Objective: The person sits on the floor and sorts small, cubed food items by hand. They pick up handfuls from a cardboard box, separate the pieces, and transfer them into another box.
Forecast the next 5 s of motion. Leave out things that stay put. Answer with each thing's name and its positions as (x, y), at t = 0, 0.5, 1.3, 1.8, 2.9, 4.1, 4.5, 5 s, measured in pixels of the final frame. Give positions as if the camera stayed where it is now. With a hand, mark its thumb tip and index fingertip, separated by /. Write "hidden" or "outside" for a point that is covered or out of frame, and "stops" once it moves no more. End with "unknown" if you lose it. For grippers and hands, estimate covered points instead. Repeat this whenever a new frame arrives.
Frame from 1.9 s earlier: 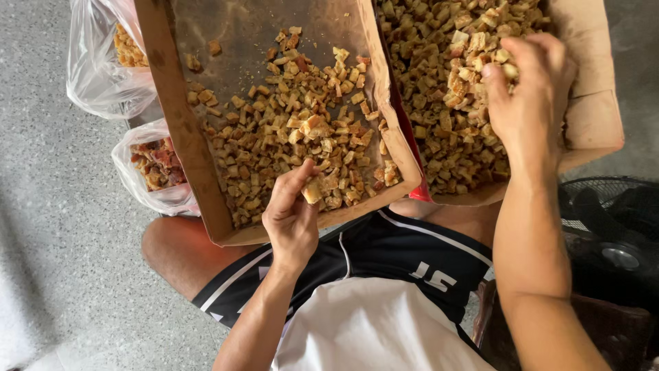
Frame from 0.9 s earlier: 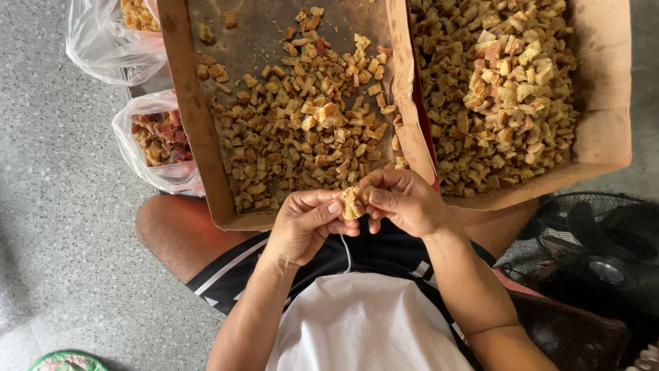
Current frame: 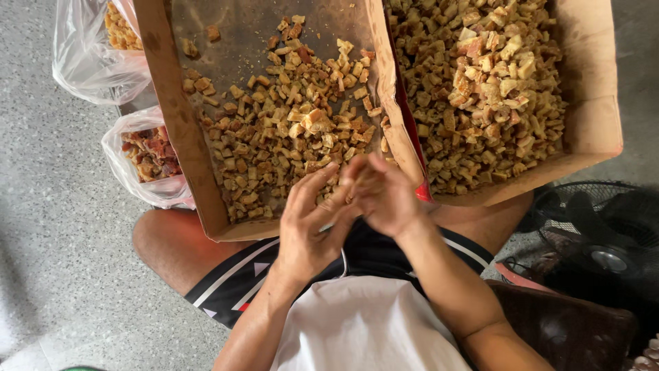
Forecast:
small clump of fried food cubes: (315, 121) (315, 119) (336, 191) (326, 184) (332, 181) (323, 167) (333, 169) (321, 167)
left hand: (349, 208)/(346, 182) (322, 135)/(319, 116) (319, 198)/(331, 177) (305, 187)/(318, 167) (331, 206)/(318, 174) (314, 179)/(324, 171) (326, 175)/(332, 172) (316, 172)/(319, 169)
right hand: (375, 154)/(359, 170) (448, 123)/(448, 100) (364, 178)/(348, 179) (337, 195)/(331, 177) (349, 185)/(340, 167) (338, 171)/(326, 157) (334, 173)/(328, 160) (335, 165)/(322, 163)

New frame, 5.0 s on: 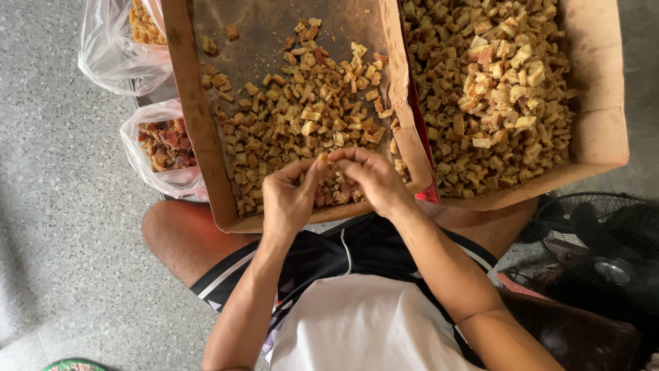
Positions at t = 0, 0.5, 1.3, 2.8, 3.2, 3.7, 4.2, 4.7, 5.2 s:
small clump of fried food cubes: (327, 162) (474, 99) hidden hidden hidden hidden hidden hidden hidden
handful of golden food cubes: hidden hidden (312, 164) (344, 156) (335, 158) (342, 157) (339, 169) (328, 171) (325, 177)
left hand: (323, 166)/(325, 164) (305, 132)/(299, 115) (301, 184)/(290, 166) (283, 154)/(293, 144) (344, 178)/(337, 154) (290, 159)/(308, 167) (334, 176)/(326, 151) (307, 174)/(317, 165) (312, 174)/(318, 164)
right hand: (341, 160)/(329, 158) (493, 75)/(488, 84) (324, 188)/(325, 146) (362, 128)/(335, 121) (357, 123)/(318, 128) (365, 139)/(338, 130) (346, 156)/(334, 151) (344, 160)/(328, 151) (328, 168)/(321, 163)

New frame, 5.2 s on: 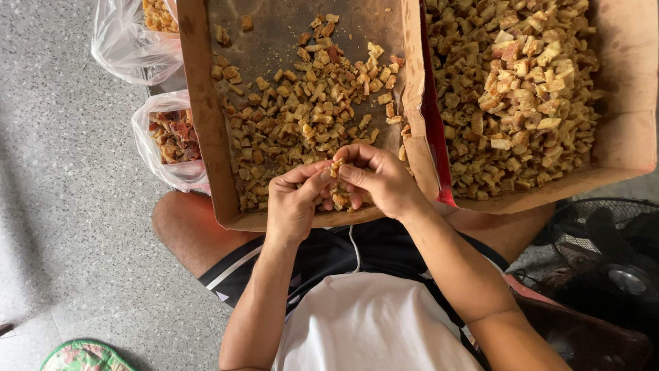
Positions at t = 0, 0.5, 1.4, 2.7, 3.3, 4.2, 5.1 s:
handful of golden food cubes: (339, 177) (347, 173) (325, 188) hidden hidden hidden hidden
handful of golden food cubes: hidden hidden hidden (319, 147) (367, 154) (364, 158) (350, 173)
left hand: (325, 174)/(331, 165) (314, 169)/(322, 159) (333, 185)/(338, 178) (311, 154)/(315, 151) (280, 157)/(295, 132) (297, 169)/(303, 164) (308, 153)/(315, 156)
right hand: (342, 169)/(335, 164) (356, 152)/(343, 151) (342, 153)/(329, 168) (316, 170)/(330, 136) (388, 124)/(356, 112) (386, 129)/(350, 126) (366, 137)/(333, 139)

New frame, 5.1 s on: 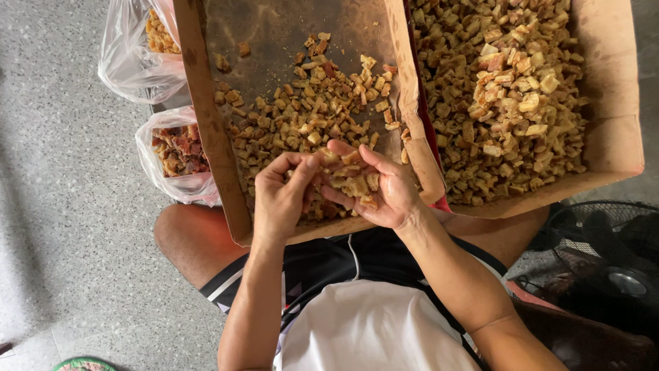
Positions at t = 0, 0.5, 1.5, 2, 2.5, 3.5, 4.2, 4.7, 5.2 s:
handful of golden food cubes: (352, 178) (344, 177) (354, 173) (353, 174) (358, 187) (513, 72) hidden hidden hidden
handful of golden food cubes: hidden hidden hidden hidden hidden hidden (339, 179) (361, 178) (350, 178)
left hand: (311, 160)/(317, 163) (351, 188)/(337, 179) (320, 192)/(321, 191) (344, 194)/(341, 179) (270, 138)/(260, 129) (286, 195)/(281, 187) (296, 218)/(293, 209) (309, 190)/(314, 193) (293, 182)/(313, 165)
right hand: (367, 144)/(334, 146) (362, 147)/(327, 142) (381, 142)/(342, 133) (380, 145)/(340, 135) (371, 160)/(346, 159) (498, 68)/(500, 51) (342, 200)/(337, 175) (373, 161)/(345, 155) (382, 140)/(342, 141)

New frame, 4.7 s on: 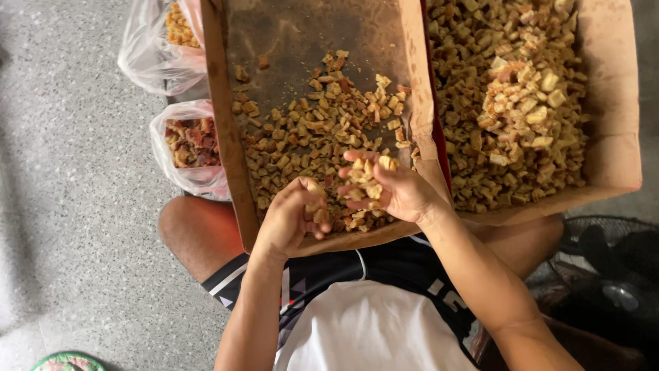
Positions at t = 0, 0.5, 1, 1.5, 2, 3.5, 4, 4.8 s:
handful of golden food cubes: (364, 180) (354, 180) (349, 187) (352, 183) (345, 186) (357, 180) (343, 183) (338, 187)
left hand: (313, 190)/(317, 194) (297, 182)/(317, 166) (303, 173)/(322, 160) (292, 174)/(324, 162) (298, 180)/(315, 170) (331, 191)/(329, 181) (336, 195)/(331, 190) (310, 186)/(317, 178)
right hand: (378, 164)/(349, 157) (386, 145)/(347, 144) (374, 169)/(344, 153) (389, 149)/(358, 142) (373, 158)/(343, 147) (383, 152)/(350, 143) (369, 166)/(344, 151) (355, 173)/(342, 158)

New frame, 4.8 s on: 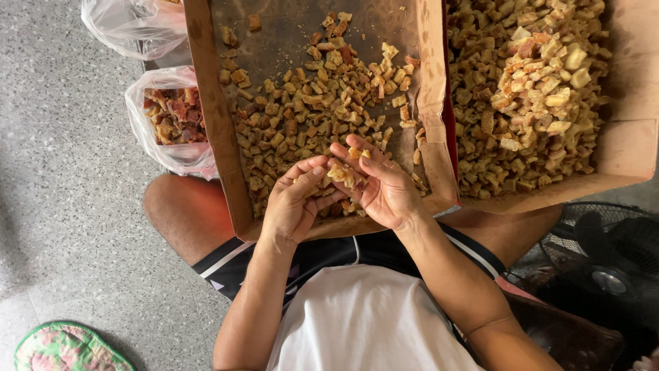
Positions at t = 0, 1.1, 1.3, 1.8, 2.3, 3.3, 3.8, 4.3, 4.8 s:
handful of golden food cubes: (346, 172) (388, 163) (537, 99) hidden hidden hidden hidden hidden hidden
handful of golden food cubes: hidden hidden hidden hidden (329, 169) (307, 174) (326, 171) (373, 168) (371, 177)
left hand: (315, 169)/(322, 160) (275, 185)/(297, 169) (292, 177)/(284, 164) (348, 198)/(328, 157) (311, 154)/(319, 148) (275, 154)/(300, 143) (294, 153)/(328, 139) (303, 152)/(317, 148) (316, 155)/(328, 153)
right hand: (366, 158)/(351, 139) (400, 135)/(390, 140) (562, 78)/(555, 74) (374, 213)/(389, 144) (338, 161)/(334, 147) (341, 221)/(331, 187) (369, 183)/(368, 161) (406, 132)/(364, 132) (391, 137)/(345, 144)

